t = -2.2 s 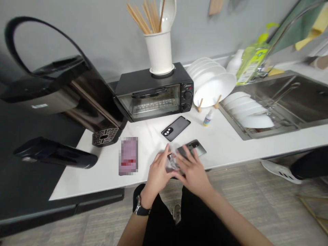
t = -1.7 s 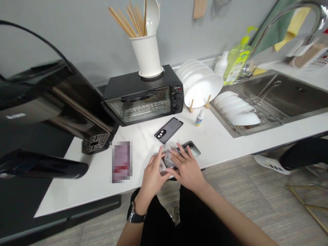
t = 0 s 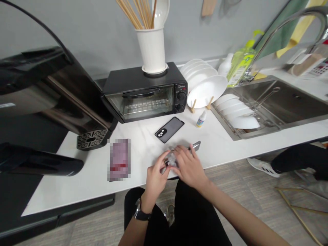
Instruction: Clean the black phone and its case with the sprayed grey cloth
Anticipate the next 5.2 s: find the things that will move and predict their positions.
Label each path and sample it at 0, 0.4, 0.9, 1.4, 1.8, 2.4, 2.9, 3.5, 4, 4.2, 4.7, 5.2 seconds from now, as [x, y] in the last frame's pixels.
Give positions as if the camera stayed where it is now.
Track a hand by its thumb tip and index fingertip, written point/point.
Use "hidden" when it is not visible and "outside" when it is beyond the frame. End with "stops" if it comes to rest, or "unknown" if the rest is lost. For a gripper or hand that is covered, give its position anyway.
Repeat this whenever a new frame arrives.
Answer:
grey cloth: [172, 159] [168, 161] [168, 162] [182, 152] [188, 141] [167, 163] [179, 152] [196, 145] [179, 154] [172, 160] [188, 148] [190, 144]
left hand: [169, 165]/[169, 152] [170, 165]/[172, 165] [169, 165]/[170, 167] [168, 164]/[169, 164] [168, 163]/[167, 161] [168, 164]/[169, 166] [168, 164]/[169, 165] [171, 164]/[173, 160] [168, 164]/[170, 165] [167, 165]/[169, 166] [170, 164]/[171, 163] [170, 163]/[170, 162]
right hand: [172, 165]/[172, 152] [174, 161]/[170, 155] [174, 162]/[169, 155] [178, 158]/[174, 153] [182, 150]/[179, 143] [174, 160]/[171, 156] [180, 157]/[175, 151] [194, 150]/[188, 145] [180, 158]/[175, 152] [173, 162]/[170, 154] [187, 152]/[183, 146] [188, 151]/[183, 144]

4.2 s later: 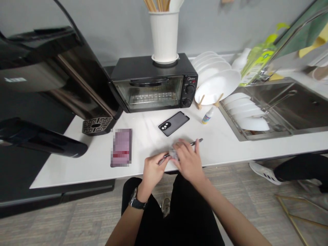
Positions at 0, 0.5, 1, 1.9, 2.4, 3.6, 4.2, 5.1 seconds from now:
black phone: [180, 150] [181, 151] [182, 150] [179, 148] [188, 139] [186, 139] [185, 145] [190, 151]
grey cloth: [174, 154] [192, 143] [194, 139] [187, 140] [193, 126] [174, 136] [189, 136] [169, 156]
left hand: [168, 157]/[171, 159] [171, 157]/[172, 156] [171, 157]/[172, 155] [184, 149]/[184, 146] [188, 141]/[188, 144] [188, 144]/[186, 151] [190, 148]/[189, 150] [176, 157]/[175, 163]
right hand: [175, 155]/[172, 147] [190, 147]/[186, 141] [191, 146]/[186, 139] [194, 148]/[183, 142] [192, 135]/[186, 129] [185, 139]/[180, 136] [199, 137]/[192, 139] [174, 161]/[172, 149]

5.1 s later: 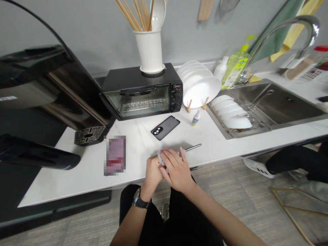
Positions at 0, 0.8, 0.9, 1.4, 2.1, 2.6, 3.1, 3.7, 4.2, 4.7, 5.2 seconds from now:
black phone: [181, 152] [179, 151] [179, 151] [177, 153] [178, 150] [176, 151] [172, 149] [173, 149] [178, 141] [173, 150] [175, 149]
grey cloth: [161, 159] [167, 155] [166, 154] [185, 145] [163, 157] [184, 142] [184, 139] [174, 143] [173, 143] [172, 143] [168, 155]
left hand: [169, 159]/[169, 165] [168, 158]/[169, 162] [168, 158]/[169, 162] [171, 157]/[171, 158] [167, 158]/[169, 162] [171, 157]/[171, 159] [173, 150]/[173, 149] [171, 150]/[173, 157] [170, 149]/[172, 156] [171, 150]/[172, 156] [171, 152]/[173, 156]
right hand: [166, 163]/[163, 151] [173, 156]/[171, 149] [171, 157]/[170, 149] [180, 150]/[177, 146] [168, 158]/[167, 150] [180, 145]/[178, 143] [188, 142]/[181, 139] [166, 145]/[170, 138] [165, 149]/[159, 146] [165, 144]/[170, 139] [168, 149]/[166, 146]

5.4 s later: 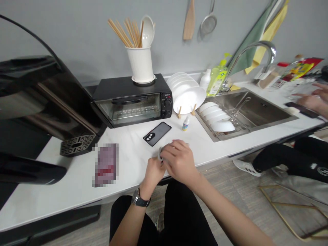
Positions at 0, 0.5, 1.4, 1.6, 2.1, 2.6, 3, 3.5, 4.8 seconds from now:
black phone: [170, 152] [167, 159] [168, 157] [162, 158] [166, 161] [168, 159] [167, 159] stops
grey cloth: [161, 154] [172, 154] [157, 163] [169, 153] [157, 157] [153, 167] [157, 165] [166, 159] [171, 156]
left hand: [164, 159]/[166, 165] [165, 169]/[165, 155] [155, 169]/[151, 146] [160, 170]/[152, 146] [157, 172]/[149, 147] [154, 170]/[150, 148] [155, 171]/[151, 148] [158, 173]/[149, 147] [159, 172]/[150, 148]
right hand: [166, 153]/[165, 157] [179, 152]/[174, 149] [155, 183]/[154, 163] [165, 169]/[169, 150] [152, 173]/[159, 153] [150, 192]/[152, 166] [152, 187]/[153, 165] [165, 174]/[165, 156] [170, 170]/[172, 153]

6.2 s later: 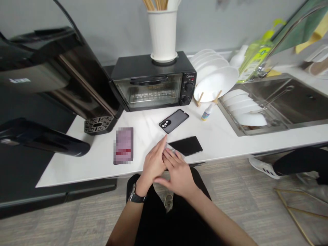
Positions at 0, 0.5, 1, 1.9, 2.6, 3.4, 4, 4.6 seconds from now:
black phone: [183, 148] [183, 148] [171, 156] [166, 145] [176, 142] [177, 145] [176, 140] [183, 140]
black phone case: [174, 121] [174, 121] [173, 121] [176, 138] [176, 144] [177, 147] [176, 141] [183, 142]
grey cloth: [172, 150] [182, 148] [219, 141] [219, 141] [219, 141] [219, 141] [209, 138] [172, 145]
left hand: [169, 157]/[167, 135] [174, 160]/[168, 136] [164, 169]/[163, 143] [165, 156]/[156, 138] [168, 150]/[159, 135] [170, 153]/[167, 147] [170, 149]/[165, 136] [170, 152]/[166, 130]
right hand: [164, 172]/[168, 150] [181, 162]/[183, 143] [181, 126]/[179, 121] [189, 135]/[186, 128] [187, 133]/[183, 130] [191, 131]/[183, 130] [209, 145]/[205, 138] [171, 162]/[166, 148]

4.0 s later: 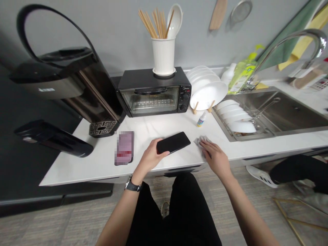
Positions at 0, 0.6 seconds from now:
grey cloth: [203, 143] [169, 148]
right hand: [204, 149]/[200, 143] [168, 164]/[164, 151]

